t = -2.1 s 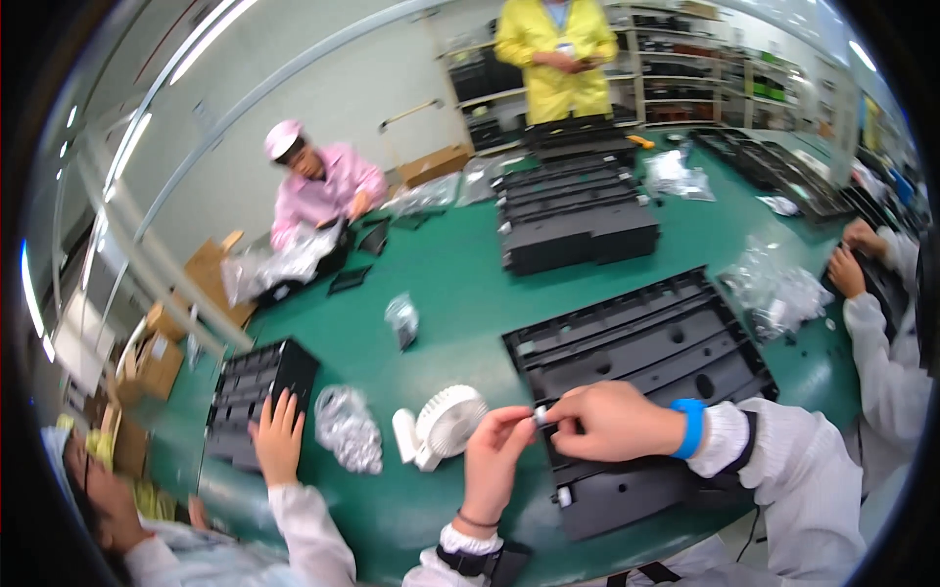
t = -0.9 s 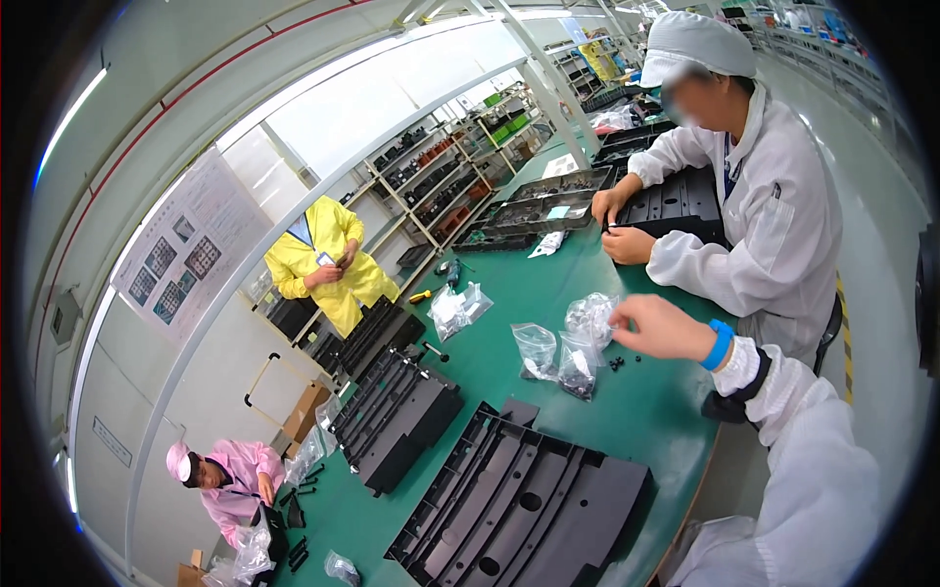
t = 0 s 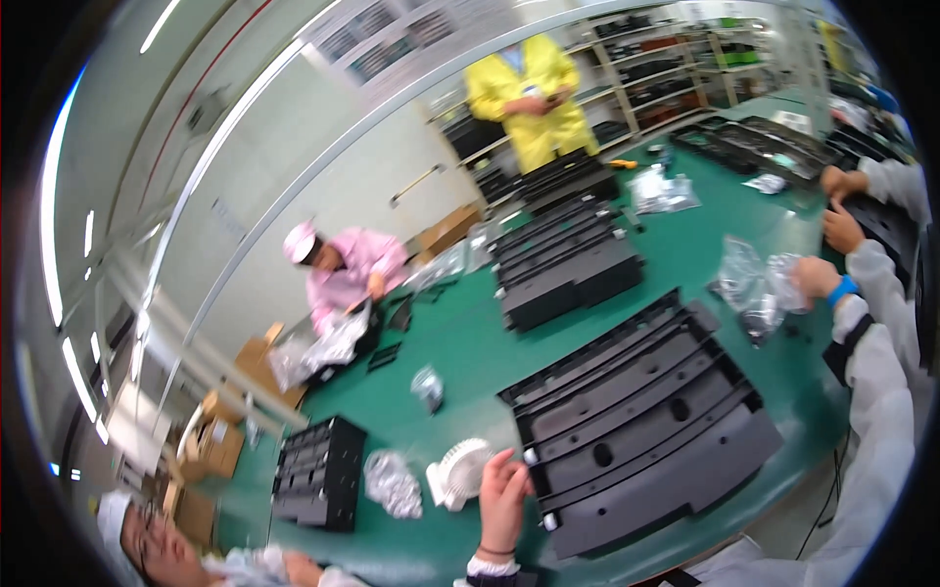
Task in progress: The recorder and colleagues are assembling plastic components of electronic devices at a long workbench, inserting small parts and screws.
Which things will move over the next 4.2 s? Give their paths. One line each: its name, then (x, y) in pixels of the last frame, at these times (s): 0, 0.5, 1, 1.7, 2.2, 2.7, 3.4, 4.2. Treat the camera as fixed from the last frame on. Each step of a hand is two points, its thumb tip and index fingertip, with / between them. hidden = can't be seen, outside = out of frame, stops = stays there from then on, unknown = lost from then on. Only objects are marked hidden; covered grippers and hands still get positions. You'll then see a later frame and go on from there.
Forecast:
small white plastic roller: hidden hidden hidden hidden (760, 265) (558, 267) (524, 371) (515, 397)
left hand: (522, 471)/(511, 452) (528, 469)/(519, 450) (529, 473)/(524, 455) (519, 471)/(517, 455) (456, 433)/(455, 411) (484, 400)/(498, 391) (494, 405)/(512, 397) (489, 408)/(516, 401)
right hand: (800, 289)/(803, 288) (797, 279)/(796, 266) (793, 261)/(793, 260) (818, 243)/(824, 241) (760, 253)/(745, 239) (512, 271)/(500, 268) (513, 350)/(514, 336) (513, 399)/(517, 390)

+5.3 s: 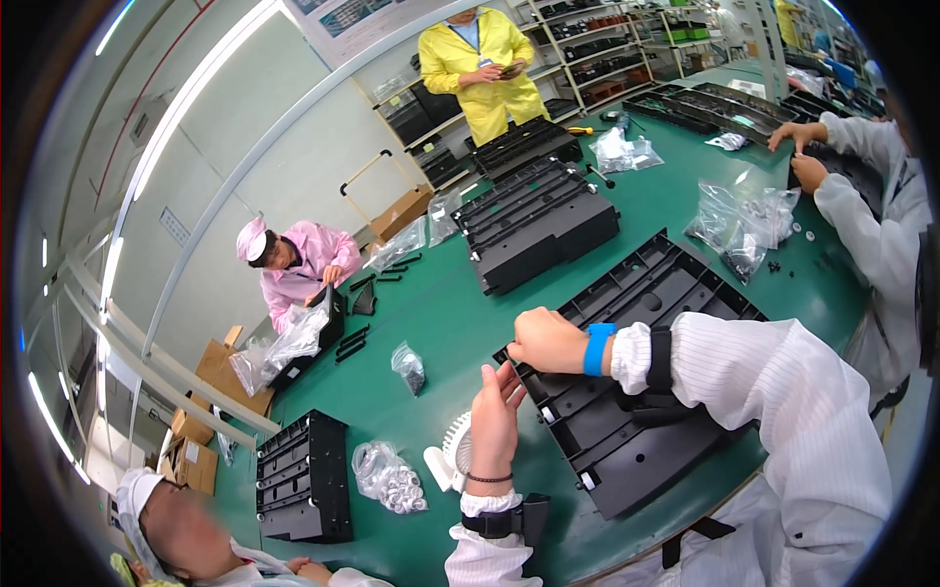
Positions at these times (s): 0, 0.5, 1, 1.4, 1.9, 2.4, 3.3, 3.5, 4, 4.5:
small white plastic roller: hidden hidden hidden (497, 361) (505, 360) (524, 353) (520, 357) (523, 356) (516, 366) (508, 370)
left hand: (483, 368)/(514, 362) (484, 365)/(512, 360) (490, 366)/(487, 373) (494, 366)/(488, 365) (501, 367)/(496, 363) (511, 361)/(507, 355) (510, 366)/(505, 363) (512, 366)/(507, 361) (506, 375)/(501, 370) (499, 381)/(498, 372)
right hand: (515, 347)/(531, 346) (510, 348)/(525, 352) (480, 362)/(507, 360) (642, 320)/(655, 312) (805, 261)/(811, 264) (627, 187)/(627, 183) (500, 303)/(502, 300) (520, 294)/(523, 291) (583, 293)/(590, 291) (706, 239)/(713, 242)

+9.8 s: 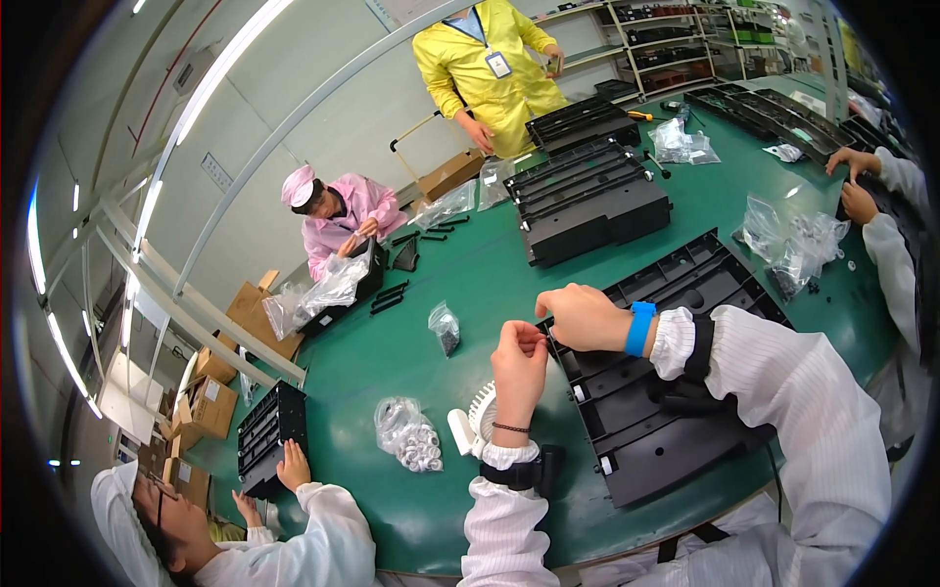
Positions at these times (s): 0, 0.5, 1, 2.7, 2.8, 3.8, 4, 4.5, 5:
small black pin: hidden hidden hidden hidden hidden (516, 306) (511, 305) (526, 320) (537, 331)
left hand: (542, 339)/(533, 333) (541, 340)/(531, 334) (540, 338)/(528, 332) (482, 339)/(476, 334) (481, 340)/(476, 334) (522, 311)/(539, 296) (519, 310)/(531, 297) (499, 322)/(502, 310) (535, 340)/(532, 332)
right hand: (557, 328)/(549, 314) (555, 327)/(545, 313) (558, 327)/(544, 312) (802, 293)/(811, 292) (803, 293)/(812, 293) (537, 317)/(522, 312) (533, 313)/(515, 307) (561, 314)/(564, 305) (566, 328)/(569, 329)

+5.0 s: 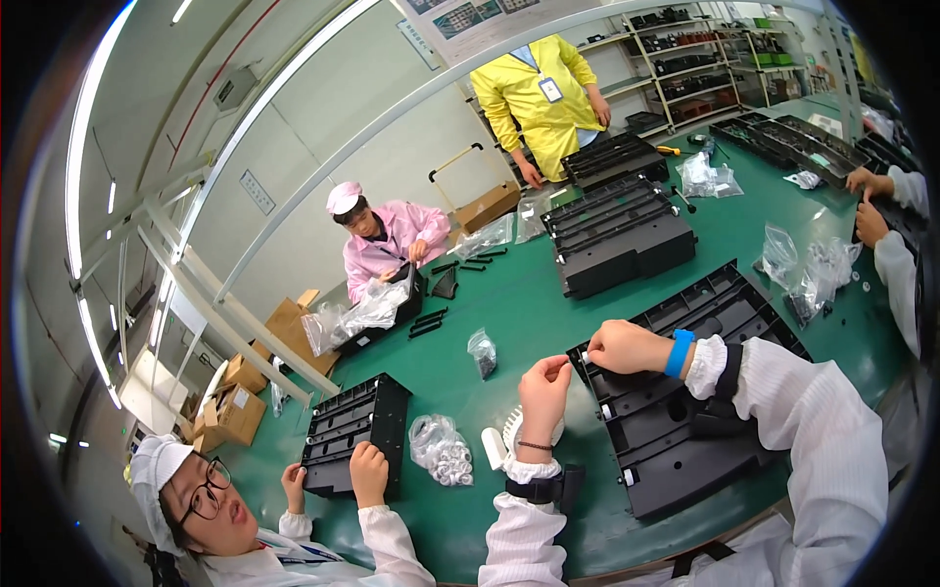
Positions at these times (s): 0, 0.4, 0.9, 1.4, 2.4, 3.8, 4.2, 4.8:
left hand: (566, 365)/(563, 358) (574, 367)/(572, 358) (575, 365)/(574, 357) (575, 365)/(574, 356) (570, 364)/(564, 352) (575, 355)/(563, 347) (580, 356)/(565, 344) (552, 354)/(529, 330)

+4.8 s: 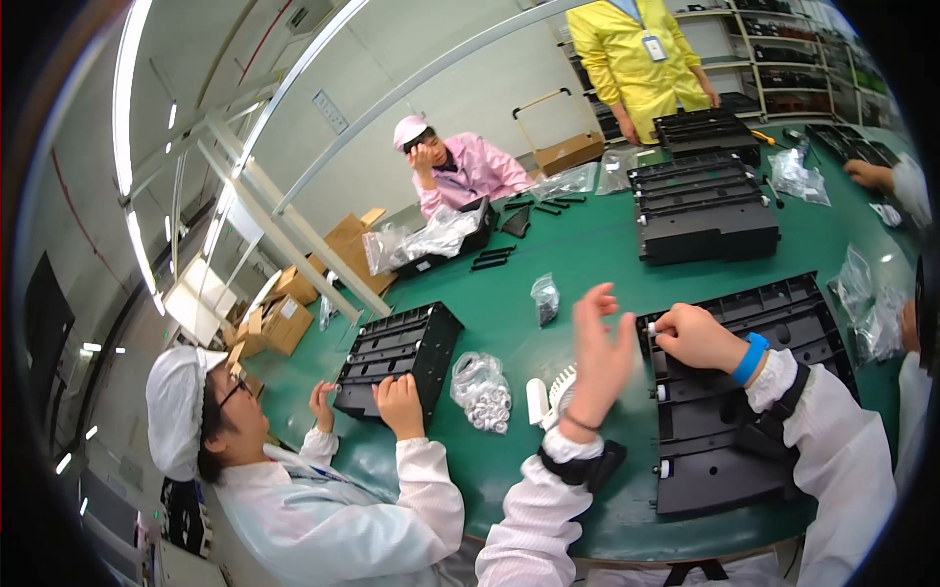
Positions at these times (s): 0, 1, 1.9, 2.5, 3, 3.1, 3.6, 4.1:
left hand: (622, 318)/(605, 287) (546, 423)/(537, 411) (553, 409)/(548, 371) (728, 476)/(742, 472) (721, 477)/(727, 470) (729, 476)/(737, 470) (730, 470)/(738, 461) (728, 476)/(735, 469)
right hand: (663, 338)/(661, 336) (853, 394)/(855, 382) (912, 381)/(911, 371) (882, 321)/(877, 315) (881, 315)/(883, 319) (890, 318)/(891, 319) (888, 318)/(890, 310) (895, 310)/(900, 307)

